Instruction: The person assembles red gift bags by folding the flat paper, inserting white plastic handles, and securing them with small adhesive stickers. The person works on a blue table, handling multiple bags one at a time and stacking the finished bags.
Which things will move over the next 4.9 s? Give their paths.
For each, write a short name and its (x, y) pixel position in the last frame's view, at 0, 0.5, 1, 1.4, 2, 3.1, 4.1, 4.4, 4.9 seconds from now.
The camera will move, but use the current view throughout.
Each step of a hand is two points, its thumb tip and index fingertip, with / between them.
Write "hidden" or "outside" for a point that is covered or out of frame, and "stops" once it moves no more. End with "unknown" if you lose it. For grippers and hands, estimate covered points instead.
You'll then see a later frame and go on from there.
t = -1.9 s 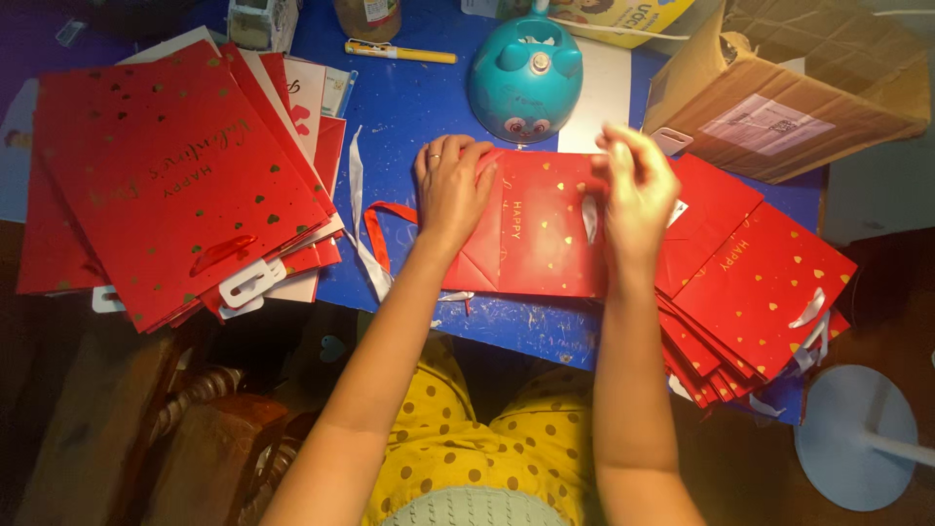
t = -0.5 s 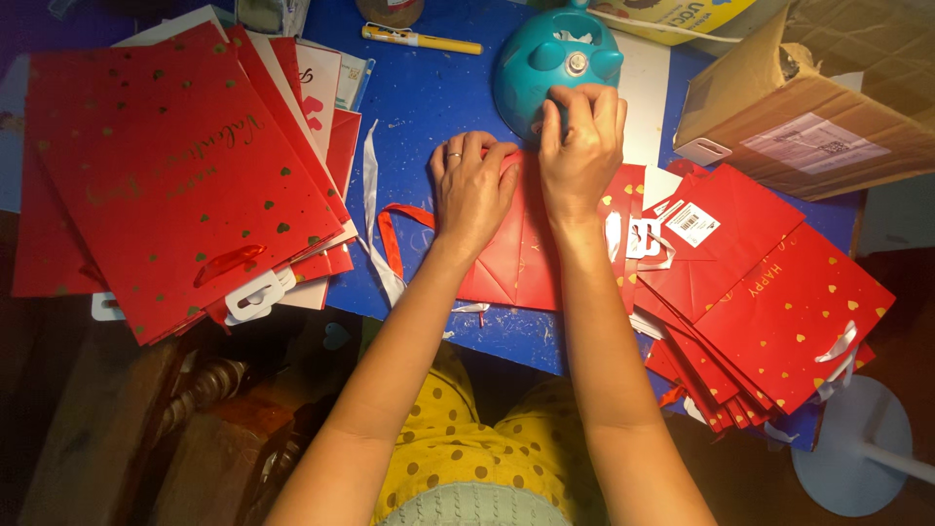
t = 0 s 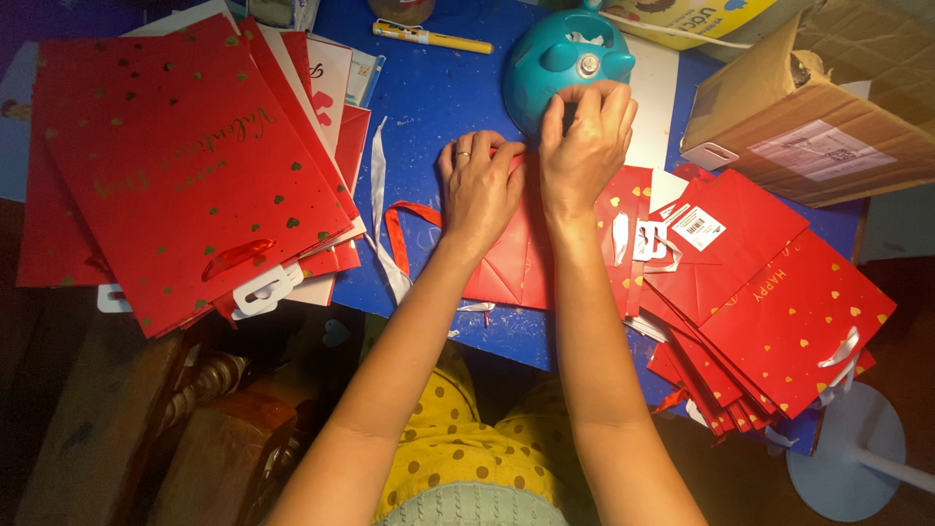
small red gift bag with white ribbon: (544, 234) (542, 234) (545, 233) (545, 232) (540, 229) (538, 232) (628, 258) (780, 300) (757, 308)
left hand: (521, 168)/(519, 147) (518, 168)/(518, 149) (513, 179)/(511, 149) (513, 179)/(511, 150) (523, 216)/(516, 155) (526, 218)/(508, 143) (529, 170)/(530, 143) (529, 181)/(542, 161) (523, 142)/(522, 113)
right hand: (556, 100)/(566, 99) (552, 120)/(561, 119) (539, 216)/(539, 221) (533, 218)/(533, 223) (530, 214)/(535, 220) (548, 207)/(549, 205) (748, 285)/(758, 286) (927, 395)/outside (569, 171)/(562, 155)

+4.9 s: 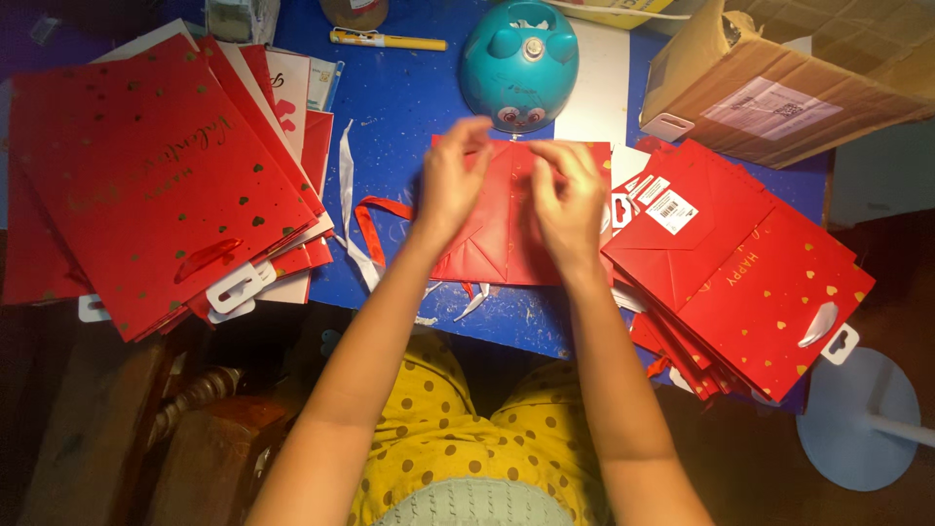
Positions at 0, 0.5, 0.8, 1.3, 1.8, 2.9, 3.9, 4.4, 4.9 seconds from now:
small clear adhesive sticker: hidden hidden (477, 120) (483, 158) (483, 164) (494, 168) (510, 178) (503, 185) (497, 188)
left hand: (496, 137)/(491, 109) (469, 31)/(460, 18) (477, 114)/(480, 113) (481, 163)/(486, 167) (479, 155)/(484, 174) (488, 167)/(487, 158) (505, 185)/(503, 174) (499, 187)/(500, 172) (491, 185)/(486, 151)
right hand: (542, 160)/(534, 145) (518, 163)/(510, 153) (517, 158)/(515, 147) (498, 177)/(505, 166) (488, 176)/(492, 167) (504, 173)/(500, 173) (517, 176)/(509, 181) (512, 185)/(506, 184) (518, 184)/(507, 186)

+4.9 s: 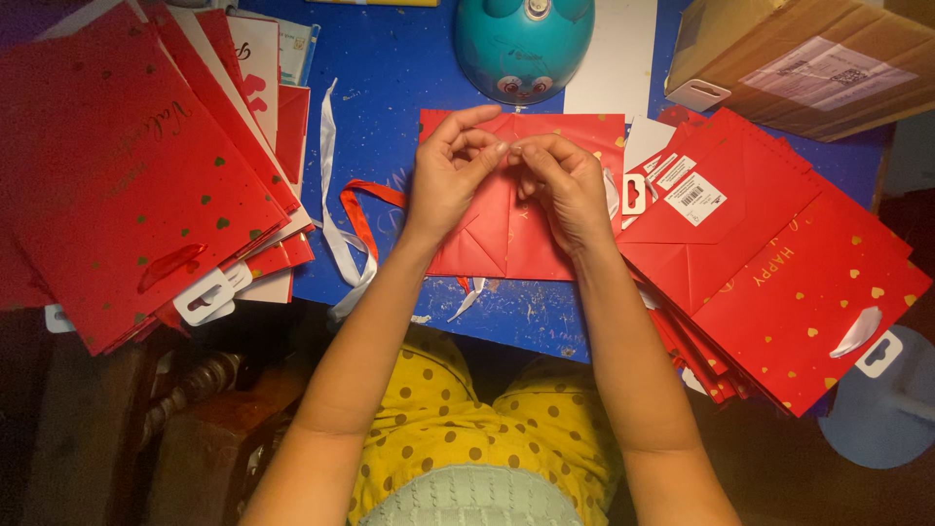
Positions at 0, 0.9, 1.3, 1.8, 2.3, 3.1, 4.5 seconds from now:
small clear adhesive sticker: (508, 152) (510, 152) (522, 149) (515, 149) (518, 148) (521, 150) (530, 173)
left hand: (501, 149)/(496, 110) (506, 145)/(501, 112) (515, 157)/(510, 147) (509, 156)/(506, 148) (510, 156)/(508, 148) (508, 145)/(508, 133) (513, 168)/(523, 156)
right hand: (531, 147)/(519, 149) (519, 159)/(521, 156) (528, 152)/(529, 152) (519, 154)/(525, 158) (523, 154)/(524, 157) (534, 151)/(532, 151) (542, 171)/(546, 171)

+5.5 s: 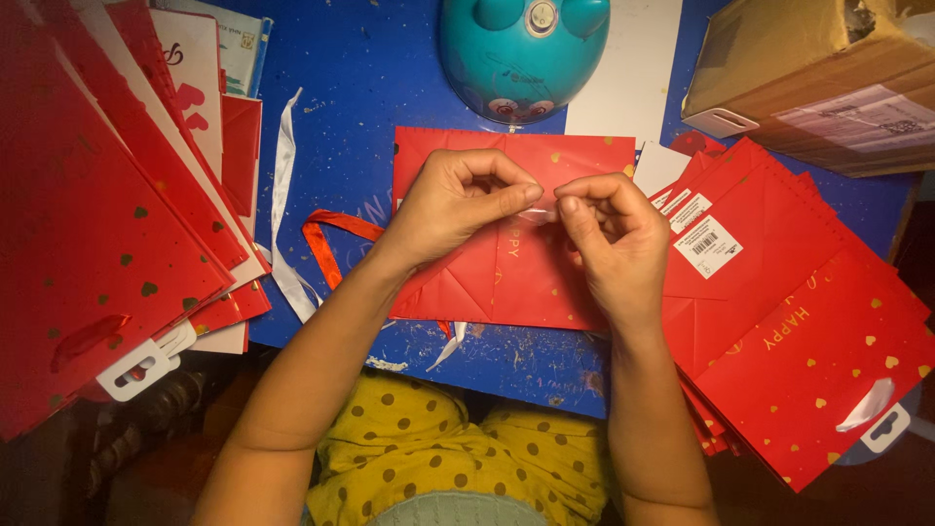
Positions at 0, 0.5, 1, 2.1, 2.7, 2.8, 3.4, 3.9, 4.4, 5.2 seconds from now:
small clear adhesive sticker: (539, 212) (536, 212) (542, 207) (559, 203) (557, 196) (555, 195) (548, 196) (544, 202) (540, 193) (511, 176)
left hand: (530, 193)/(537, 192) (528, 189)/(535, 188) (536, 190)/(538, 174) (541, 206)/(549, 198) (545, 206)/(546, 191) (544, 207)/(547, 191) (536, 203)/(535, 194) (538, 204)/(529, 201) (517, 180)/(509, 179) (459, 141)/(463, 144)
right hand: (566, 201)/(566, 194) (567, 206)/(559, 210) (553, 217)/(555, 219) (564, 208)/(565, 208) (555, 205)/(560, 204) (555, 204)/(558, 201) (547, 206)/(550, 197) (546, 211)/(550, 213) (555, 199)/(559, 209) (526, 163)/(524, 174)

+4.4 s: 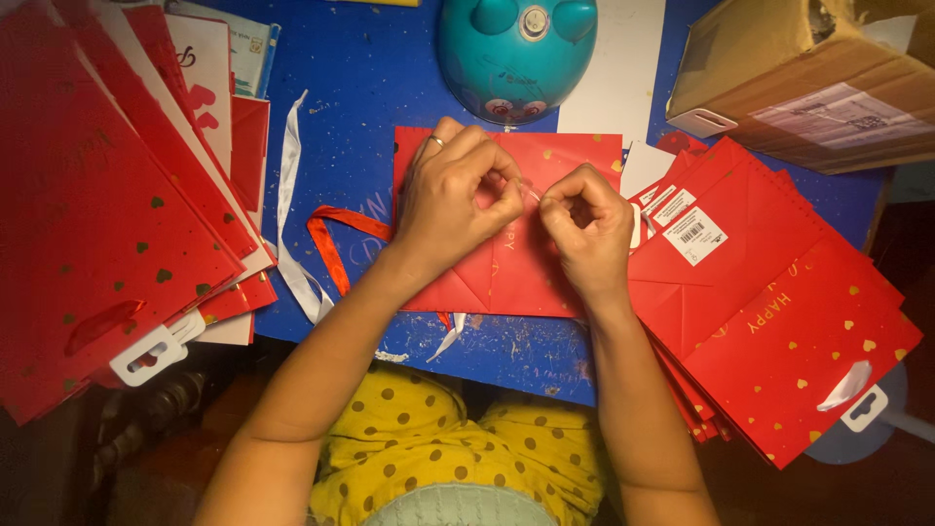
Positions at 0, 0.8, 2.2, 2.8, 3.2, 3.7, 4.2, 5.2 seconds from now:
small red gift bag with white ribbon: (507, 222) (507, 222) (507, 222) (507, 222) (507, 222) (509, 195) (539, 212) (771, 244)
small clear adhesive sticker: (533, 196) (504, 181) (500, 174) (507, 172) (495, 178) (496, 177) hidden hidden
left hand: (510, 184)/(503, 182) (454, 147)/(458, 150) (480, 170)/(473, 164) (497, 182)/(493, 173) (484, 180)/(482, 176) (476, 173)/(474, 170) (440, 174)/(439, 170) (470, 202)/(472, 197)
right hand: (547, 202)/(552, 211) (519, 168)/(517, 180) (516, 171)/(526, 177) (533, 142)/(535, 170) (552, 120)/(552, 147) (597, 127)/(619, 114) (647, 176)/(671, 143) (598, 222)/(600, 206)

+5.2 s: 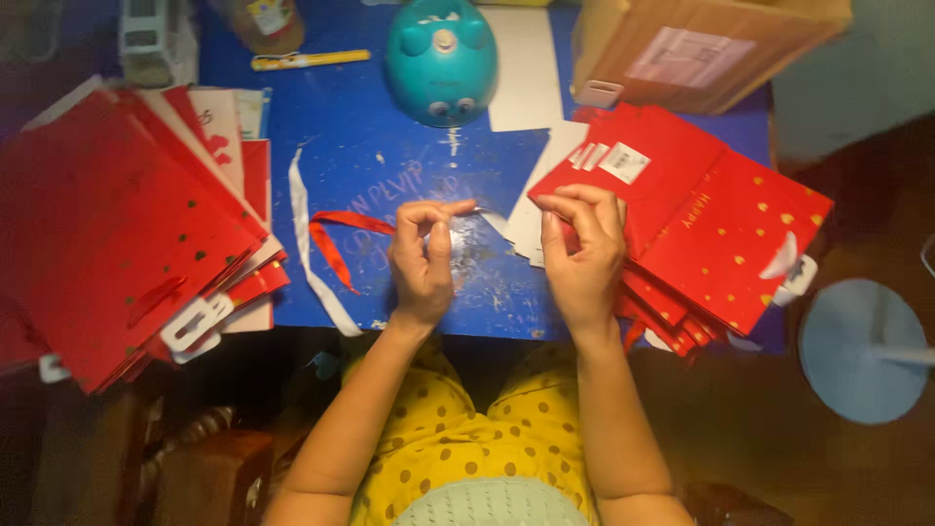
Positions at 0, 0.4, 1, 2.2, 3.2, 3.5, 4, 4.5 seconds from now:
left hand: (438, 222)/(440, 218) (343, 226)/(335, 219) (321, 268)/(317, 265) (451, 211)/(450, 210) (443, 225)/(442, 201) (447, 233)/(450, 206) (451, 237)/(460, 217) (456, 235)/(467, 210)
right hand: (548, 216)/(545, 201) (393, 220)/(383, 210) (294, 247)/(253, 204) (489, 211)/(488, 195) (512, 184)/(506, 190) (509, 191)/(500, 205) (508, 189)/(502, 201) (510, 188)/(502, 196)

